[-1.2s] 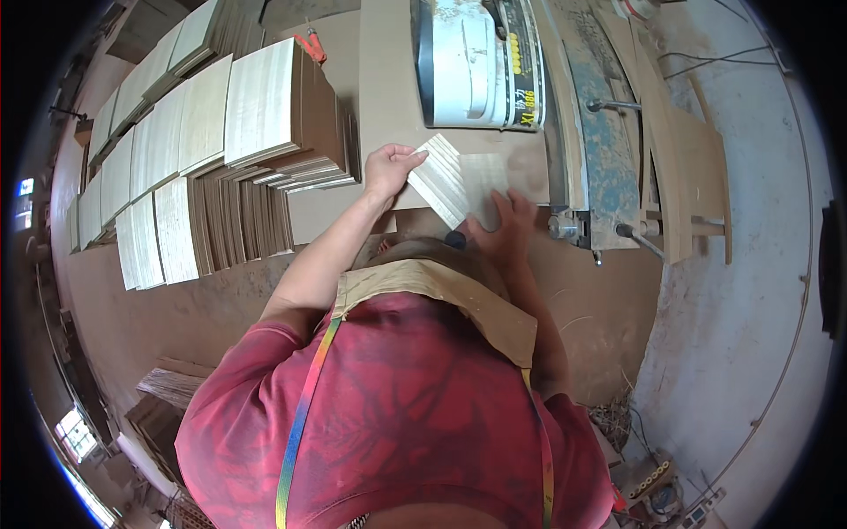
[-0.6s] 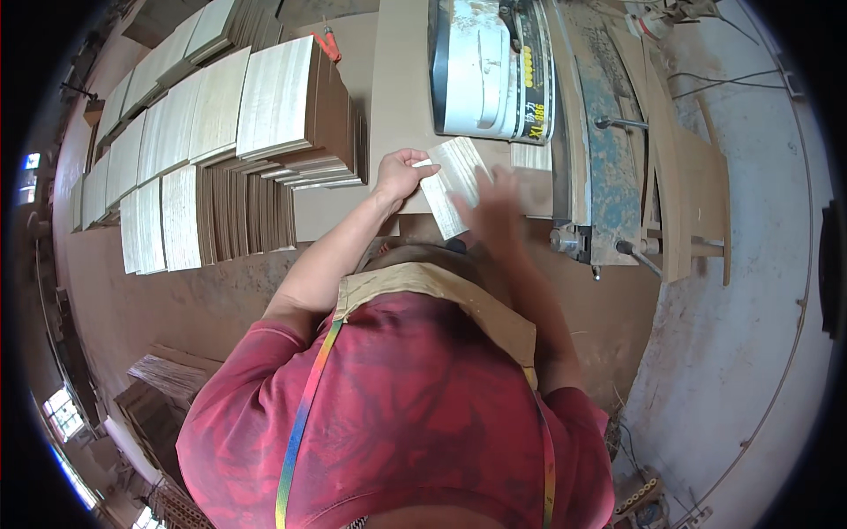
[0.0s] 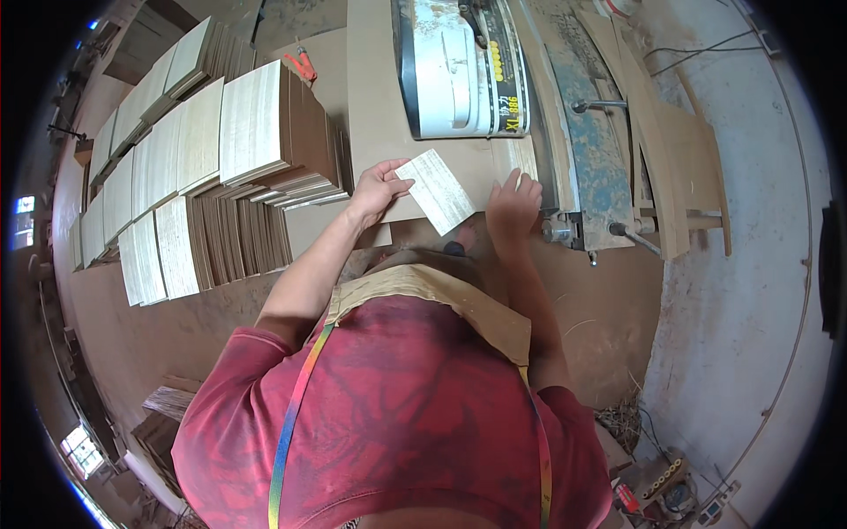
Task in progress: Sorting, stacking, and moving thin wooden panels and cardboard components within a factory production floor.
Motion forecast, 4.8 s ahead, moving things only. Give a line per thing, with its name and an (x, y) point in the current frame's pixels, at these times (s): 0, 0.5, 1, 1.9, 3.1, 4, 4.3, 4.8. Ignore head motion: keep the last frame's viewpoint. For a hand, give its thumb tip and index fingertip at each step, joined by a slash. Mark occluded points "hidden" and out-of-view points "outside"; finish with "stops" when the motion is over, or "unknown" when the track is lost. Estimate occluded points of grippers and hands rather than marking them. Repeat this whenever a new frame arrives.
thin pale wooden panel: (437, 190) (456, 187) (518, 159) hidden hidden hidden hidden hidden
stack of thin pale wooden panels: (253, 120) (253, 120) (253, 120) (343, 87) (446, 183) (432, 182) (439, 178) (433, 188)
left hand: (409, 178)/(411, 166) (434, 178)/(432, 173) (449, 196)/(450, 198) (326, 116)/(353, 113) (431, 172)/(424, 153) (413, 172)/(408, 153) (421, 161)/(418, 151) (412, 158)/(415, 148)
right hand: (499, 183)/(517, 169) (461, 211)/(475, 188) (501, 176)/(520, 160) (357, 58)/(371, 57) (459, 180)/(473, 159) (498, 169)/(512, 158) (440, 196)/(461, 172) (461, 214)/(479, 183)

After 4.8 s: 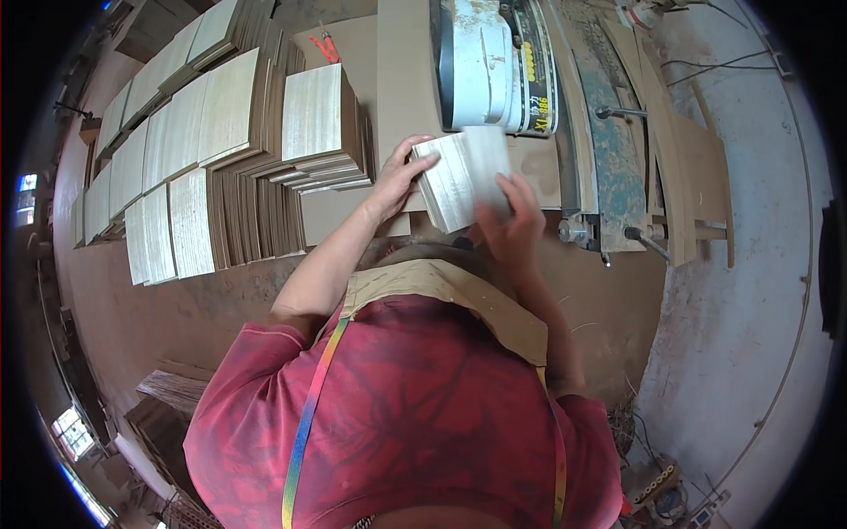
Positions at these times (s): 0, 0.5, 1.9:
thin pale wooden panel: (488, 168) (525, 155) hidden
left hand: (427, 151)/(431, 142) (418, 159)/(417, 145) (421, 168)/(419, 148)
right hand: (474, 209)/(494, 180) (506, 171)/(528, 159) (508, 169)/(525, 154)

